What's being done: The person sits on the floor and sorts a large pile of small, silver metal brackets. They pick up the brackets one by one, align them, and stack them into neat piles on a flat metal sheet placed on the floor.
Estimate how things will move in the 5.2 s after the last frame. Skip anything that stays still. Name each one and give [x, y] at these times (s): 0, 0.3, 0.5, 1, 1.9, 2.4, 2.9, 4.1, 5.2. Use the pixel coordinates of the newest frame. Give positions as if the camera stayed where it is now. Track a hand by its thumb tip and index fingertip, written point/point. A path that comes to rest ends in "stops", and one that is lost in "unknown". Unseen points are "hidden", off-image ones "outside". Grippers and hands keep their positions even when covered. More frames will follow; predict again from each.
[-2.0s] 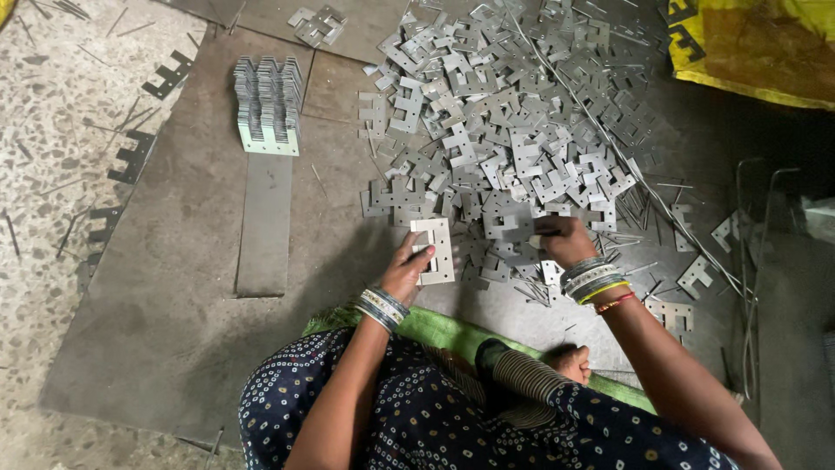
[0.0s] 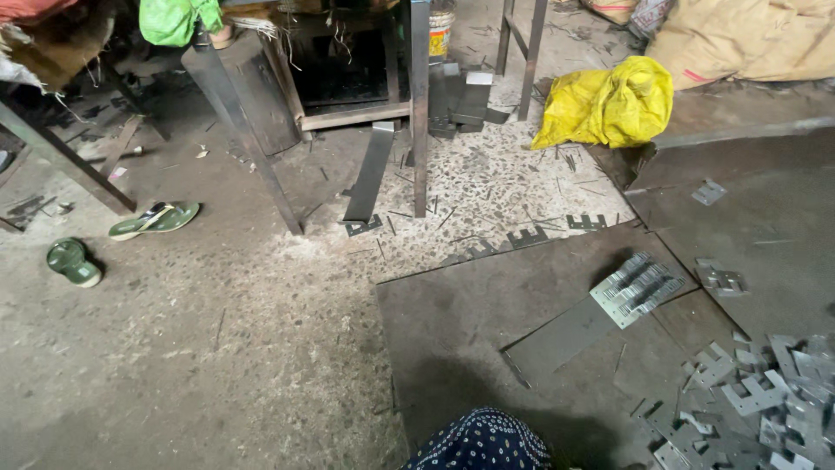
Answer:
stack of E-shaped metal brackets: hidden [634, 469] outside outside outside outside outside outside outside
left hand: [631, 440]/[635, 445] [642, 453]/[647, 458] outside outside outside [657, 462]/outside [665, 462]/outside [659, 453]/outside outside

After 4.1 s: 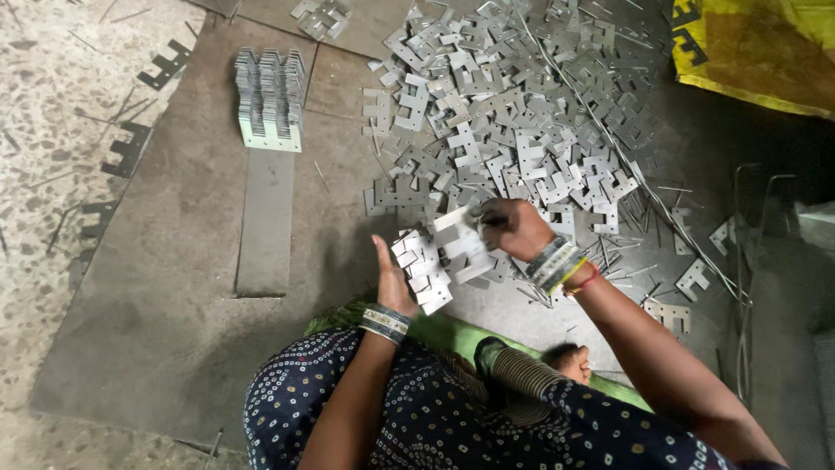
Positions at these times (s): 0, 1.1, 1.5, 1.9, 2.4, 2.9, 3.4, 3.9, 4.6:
stack of E-shaped metal brackets: [421, 270] [453, 281] [449, 281] [443, 280] stops
E-shaped metal bracket: hidden [539, 265] [514, 263] hidden hidden hidden hidden hidden hidden
E-shaped metal bracket: hidden hidden hidden hidden [527, 239] [533, 245] [507, 255] hidden hidden
left hand: [370, 238]/[422, 235] [439, 243]/[461, 251] [434, 245]/[457, 255] [424, 244]/[457, 259] [429, 248]/[454, 255] [437, 249]/[457, 257] [440, 246]/[451, 251] [439, 249]/[459, 259] [436, 254]/[453, 257]
right hand: [488, 230]/[482, 215] [552, 275]/[559, 251] [542, 273]/[534, 257] [530, 249]/[540, 232] [523, 246]/[526, 230] [547, 242]/[548, 235] [524, 251]/[513, 232] [551, 267]/[529, 248] [572, 233]/[579, 222]

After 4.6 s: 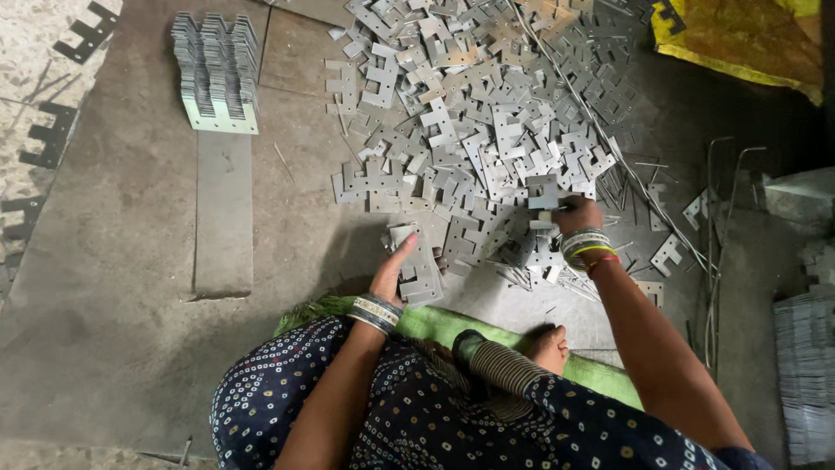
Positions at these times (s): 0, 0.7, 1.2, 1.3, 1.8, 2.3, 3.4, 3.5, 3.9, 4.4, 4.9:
stack of E-shaped metal brackets: [416, 264] [419, 265] [424, 264] [427, 264] [419, 269] [422, 262] [425, 255] [423, 260] [427, 258] [434, 255] [427, 261]
E-shaped metal bracket: hidden hidden hidden hidden hidden hidden hidden hidden [539, 258] [497, 242] hidden
left hand: [410, 236]/[428, 238] [419, 238]/[434, 243] [422, 236]/[429, 238] [419, 236]/[432, 242] [413, 241]/[423, 233] [420, 240]/[425, 234] [411, 233]/[420, 226] [414, 238]/[427, 231] [414, 231]/[425, 223] [423, 229]/[437, 228] [427, 243]/[437, 238]
right hand: [549, 211]/[556, 200] [520, 261]/[524, 237] [533, 232]/[522, 215] [499, 274]/[481, 262] [534, 223]/[530, 200] [541, 218]/[542, 202] [527, 246]/[529, 223] [534, 263]/[536, 240] [551, 268]/[563, 245] [539, 244]/[538, 228] [557, 269]/[572, 254]

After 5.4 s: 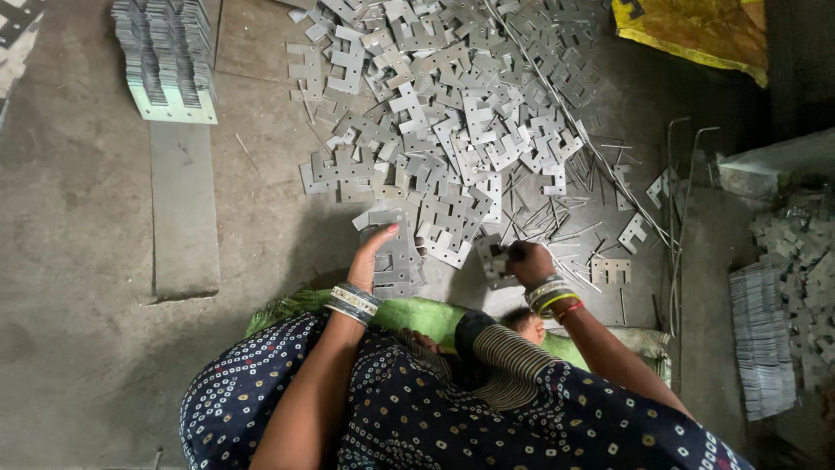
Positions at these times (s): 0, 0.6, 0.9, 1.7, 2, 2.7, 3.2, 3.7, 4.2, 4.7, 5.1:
stack of E-shaped metal brackets: [393, 253] [391, 252] [395, 257] [379, 246] [370, 251] [373, 255] [361, 253] [375, 247] [367, 259] [375, 248] [375, 249]
left hand: [390, 229]/[406, 230] [382, 222]/[394, 221] [391, 230]/[399, 227] [372, 228]/[381, 223] [363, 231]/[375, 230] [365, 231]/[386, 235] [337, 225]/[368, 226] [351, 222]/[372, 223] [338, 221]/[373, 224] [350, 223]/[377, 223] [355, 223]/[379, 228]
right hand: [508, 263]/[508, 253] [577, 232]/[581, 226] [479, 235]/[477, 218] [517, 242]/[521, 227] [449, 259]/[444, 239] [452, 226]/[464, 206] [480, 233]/[498, 219] [440, 240]/[445, 228] [447, 259]/[441, 222] [453, 266]/[450, 227] [443, 221]/[447, 223]

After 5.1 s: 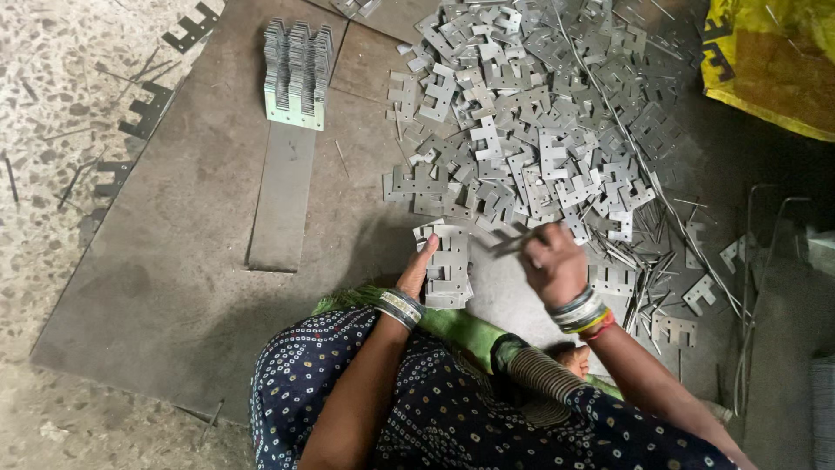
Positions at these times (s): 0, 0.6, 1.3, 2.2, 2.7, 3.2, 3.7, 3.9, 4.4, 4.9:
stack of E-shaped metal brackets: [445, 265] [494, 275] [480, 267] [481, 274] [492, 276] [492, 278] [444, 243] [363, 188] [280, 127] [288, 118]
left hand: [432, 238]/[451, 246] [472, 296]/[484, 262] [457, 231]/[461, 214] [450, 242]/[470, 234] [496, 298]/[484, 256] [481, 286]/[487, 261] [460, 272]/[437, 238] [378, 223]/[342, 180] [280, 163]/[285, 93] [397, 193]/[397, 157]
right hand: [518, 248]/[522, 250] [492, 303]/[515, 250] [488, 295]/[508, 244] [483, 300]/[513, 249] [494, 297]/[515, 253] [582, 288]/[612, 272] [575, 294]/[604, 271] [577, 297]/[602, 274] [589, 311]/[604, 279] [595, 293]/[604, 271]

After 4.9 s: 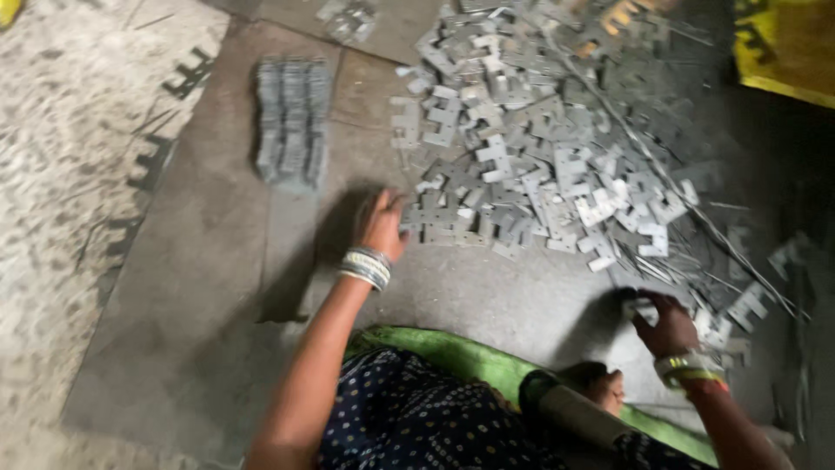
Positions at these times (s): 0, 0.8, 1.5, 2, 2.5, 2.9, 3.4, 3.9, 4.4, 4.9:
E-shaped metal bracket: hidden hidden hidden hidden hidden hidden hidden hidden [446, 260] [460, 277]
left hand: [407, 232]/[403, 197] [493, 313]/[485, 281] [490, 322]/[483, 295] [472, 304]/[467, 290] [472, 299]/[467, 286] [464, 293]/[455, 279] [457, 293]/[441, 288] [430, 279]/[403, 259] [456, 300]/[443, 287] [428, 260]/[455, 262]
right hand: [632, 315]/[639, 291] [658, 219]/[666, 203] [585, 258]/[579, 230] [673, 239]/[680, 222] [674, 232]/[687, 225] [656, 198]/[660, 192] [609, 251]/[601, 236] [591, 246]/[582, 231] [564, 239]/[548, 231] [534, 248]/[526, 226]

